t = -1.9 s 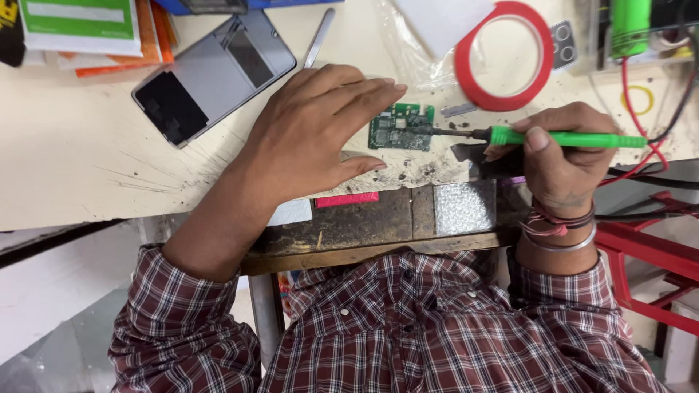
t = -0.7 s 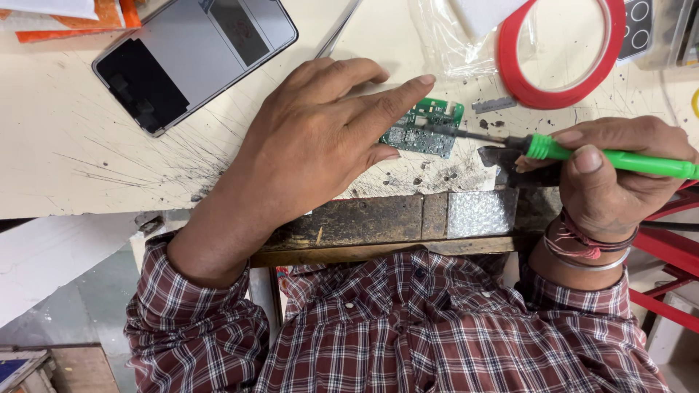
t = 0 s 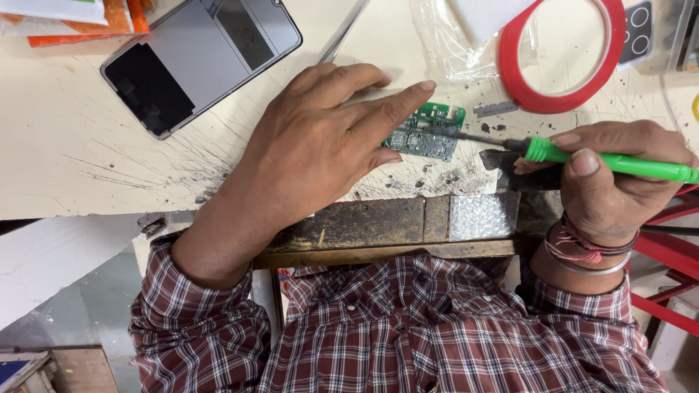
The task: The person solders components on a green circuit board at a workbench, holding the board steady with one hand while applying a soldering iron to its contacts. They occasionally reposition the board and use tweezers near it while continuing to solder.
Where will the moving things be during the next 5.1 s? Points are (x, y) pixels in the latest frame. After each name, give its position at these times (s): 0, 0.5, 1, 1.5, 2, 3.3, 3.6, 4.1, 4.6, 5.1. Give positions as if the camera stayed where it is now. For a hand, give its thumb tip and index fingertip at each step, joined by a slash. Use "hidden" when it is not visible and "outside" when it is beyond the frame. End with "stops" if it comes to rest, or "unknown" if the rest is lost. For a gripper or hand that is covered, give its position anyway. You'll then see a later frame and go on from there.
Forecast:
left hand: (396, 164)/(427, 85) (393, 165)/(421, 81) (395, 166)/(419, 87) (395, 153)/(427, 83) (398, 146)/(421, 83) (393, 146)/(419, 85) (391, 146)/(418, 87) (393, 144)/(415, 94) (393, 145)/(412, 99) (393, 146)/(412, 104)
right hand: (587, 151)/(575, 149) (583, 149)/(572, 145) (573, 154)/(570, 148) (582, 147)/(575, 141) (577, 152)/(572, 145) (581, 148)/(575, 143) (582, 152)/(578, 144) (589, 149)/(578, 141) (598, 152)/(587, 151) (598, 154)/(585, 151)

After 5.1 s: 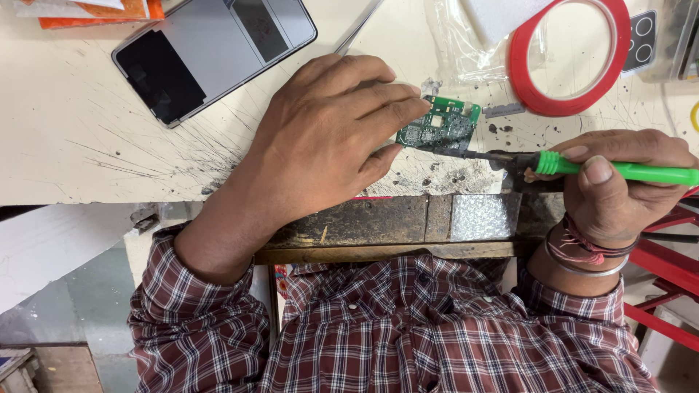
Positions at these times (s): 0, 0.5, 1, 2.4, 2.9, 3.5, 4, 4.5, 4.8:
green-handled soldering iron: (566, 165) (564, 162) outside hidden hidden hidden hidden hidden hidden
green circuit board: (439, 124) (438, 124) (413, 124) (422, 122) (415, 128) (403, 126) (402, 130) (404, 124) (404, 123)
small metal blade: (503, 109) (503, 109) (503, 109) (503, 109) (496, 116) (503, 124) (447, 147) (431, 143) (428, 140)
left hand: (398, 146)/(418, 104) (397, 147)/(415, 111) (368, 144)/(394, 102) (377, 137)/(401, 101) (372, 150)/(401, 105) (398, 165)/(421, 83) (390, 169)/(422, 95) (392, 170)/(426, 86) (392, 169)/(427, 85)
right hand: (598, 159)/(585, 156) (601, 157)/(588, 155) outside/(692, 219) outside (488, 128)/(500, 107) (501, 124)/(521, 114) (450, 154)/(454, 136) (441, 148)/(436, 133) (440, 147)/(438, 132)

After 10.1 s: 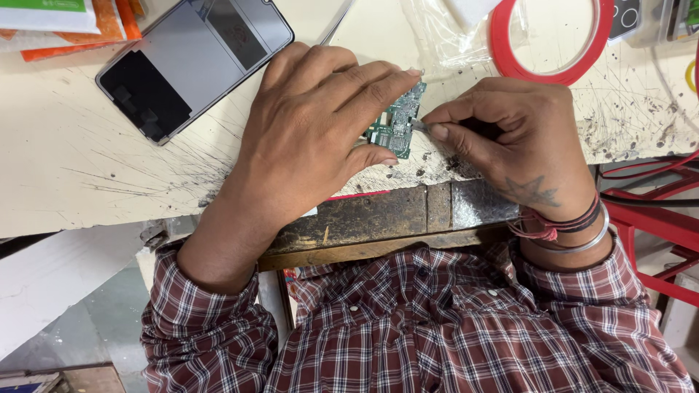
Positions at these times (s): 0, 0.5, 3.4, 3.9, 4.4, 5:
green-handled soldering iron: hidden hidden hidden (612, 160) (564, 159) (577, 152)
green circuit board: (395, 119) (395, 119) (355, 113) (375, 97) (397, 115) (396, 117)
small metal blade: (422, 127) (421, 126) (446, 95) stops
left hand: (390, 161)/(411, 76) (389, 161)/(411, 75) (362, 59)/(364, 32) (351, 65)/(363, 23) (368, 91)/(367, 68) (385, 150)/(395, 54)

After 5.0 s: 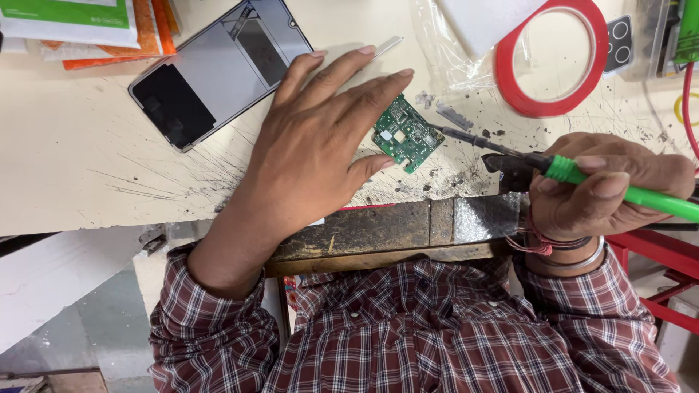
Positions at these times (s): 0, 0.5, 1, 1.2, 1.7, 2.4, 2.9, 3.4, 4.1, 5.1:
green-handled soldering iron: (575, 174) (580, 165) (573, 200) (573, 232) (512, 277) (553, 187) (548, 198) (545, 192) (537, 188) (532, 192)
green circuit board: (405, 134) (411, 137) (401, 137) (401, 137) (401, 137) (408, 139) (417, 143) stops
left hand: (391, 164)/(405, 75) (399, 165)/(413, 69) (379, 164)/(388, 74) (372, 162)/(379, 74) (370, 156)/(378, 71) (394, 161)/(409, 64) (398, 165)/(425, 78) (400, 164)/(428, 81) (396, 160)/(423, 80) (392, 161)/(419, 81)
right hand: (614, 179)/(608, 155) (624, 181)/(606, 151) (570, 215)/(565, 192) (569, 254)/(559, 226) (496, 293)/(503, 270) (549, 188)/(557, 167) (550, 203)/(558, 178) (544, 195)/(552, 176) (536, 188)/(549, 173) (523, 187)/(533, 175)

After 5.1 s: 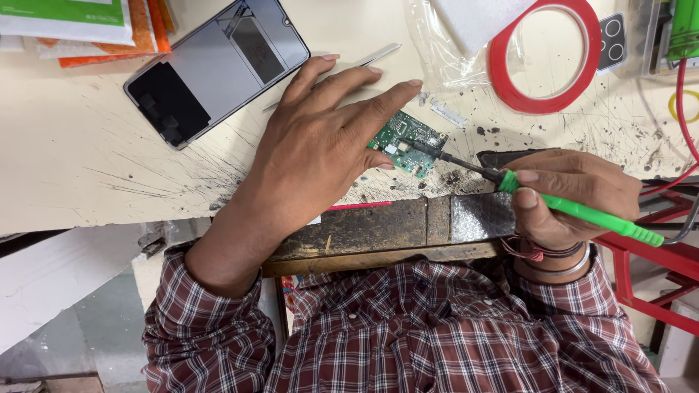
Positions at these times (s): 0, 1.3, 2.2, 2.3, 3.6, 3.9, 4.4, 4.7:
right hand: (520, 185)/(529, 174) (509, 186)/(520, 175) stops

